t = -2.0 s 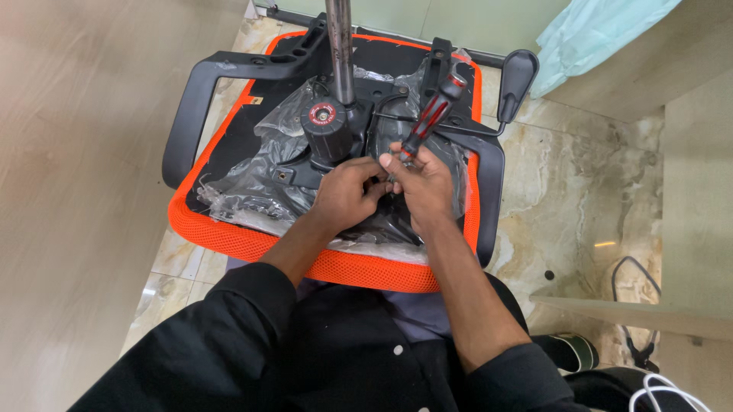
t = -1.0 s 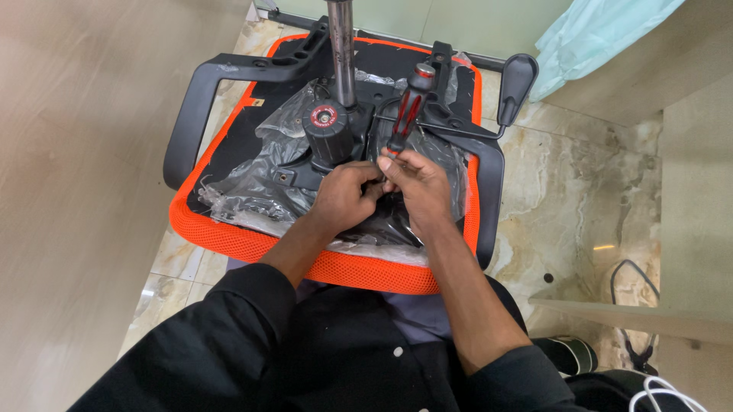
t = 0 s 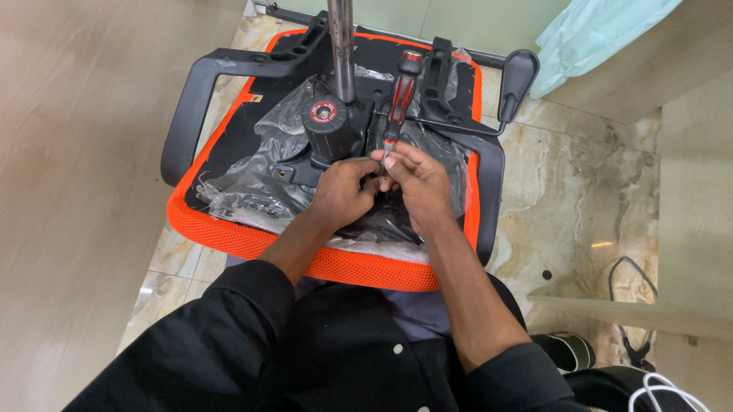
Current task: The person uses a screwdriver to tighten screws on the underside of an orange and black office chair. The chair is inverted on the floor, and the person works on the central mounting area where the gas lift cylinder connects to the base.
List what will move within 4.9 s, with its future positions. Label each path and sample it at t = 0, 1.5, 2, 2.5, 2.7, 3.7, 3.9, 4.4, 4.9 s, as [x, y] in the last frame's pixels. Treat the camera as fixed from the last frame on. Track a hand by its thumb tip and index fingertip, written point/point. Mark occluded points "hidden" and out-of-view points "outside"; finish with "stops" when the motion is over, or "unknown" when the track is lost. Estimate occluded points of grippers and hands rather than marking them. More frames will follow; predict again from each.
left hand: [376, 183]/[381, 177] [384, 189]/[383, 176] [381, 188]/[381, 179] [384, 192]/[379, 181] [384, 188]/[386, 178] [386, 186]/[389, 176] [385, 190]/[383, 177] [382, 188]/[381, 177] [386, 196]/[379, 183]
right hand: [389, 160]/[388, 144] [390, 158]/[389, 147] [388, 161]/[386, 150] [385, 160]/[392, 154] [386, 160]/[390, 151] [385, 160]/[390, 146] [392, 159]/[392, 149] [391, 161]/[390, 150] [387, 160]/[397, 160]

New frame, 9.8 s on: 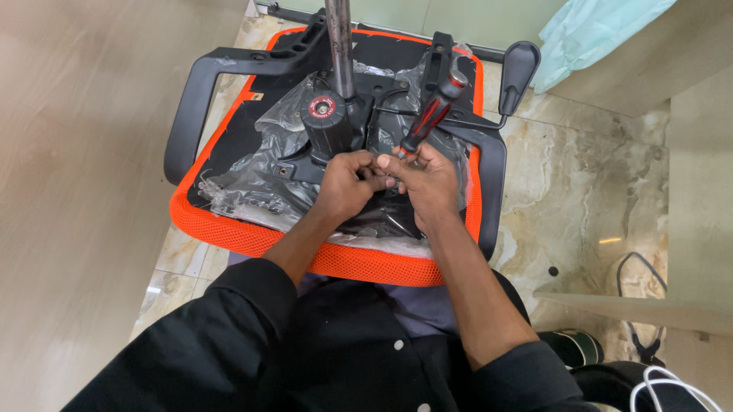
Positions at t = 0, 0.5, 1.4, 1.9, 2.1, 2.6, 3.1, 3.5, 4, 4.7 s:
right hand: [384, 159]/[396, 152] [387, 159]/[396, 152] [386, 156]/[400, 156] [386, 156]/[405, 154] [392, 152]/[401, 134] [391, 161]/[398, 152] [390, 154]/[387, 146] [398, 154]/[398, 139] stops

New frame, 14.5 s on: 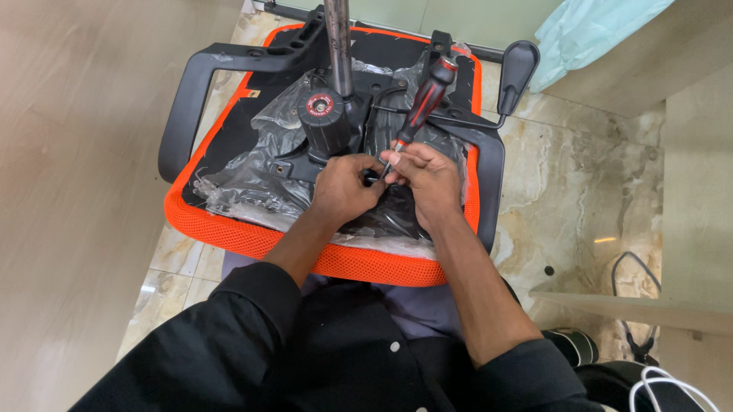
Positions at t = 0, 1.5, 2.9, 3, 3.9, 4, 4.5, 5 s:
orange and black office chair seat: [336, 147] [336, 147] [336, 147] [336, 147] [334, 152] [336, 152] [340, 149] [351, 146]
right hand: [393, 157]/[392, 148] [393, 156]/[398, 148] [392, 158]/[403, 157] [387, 159]/[401, 155] [394, 156]/[398, 147] [393, 156]/[398, 145] [397, 157]/[401, 149] [396, 157]/[401, 156]

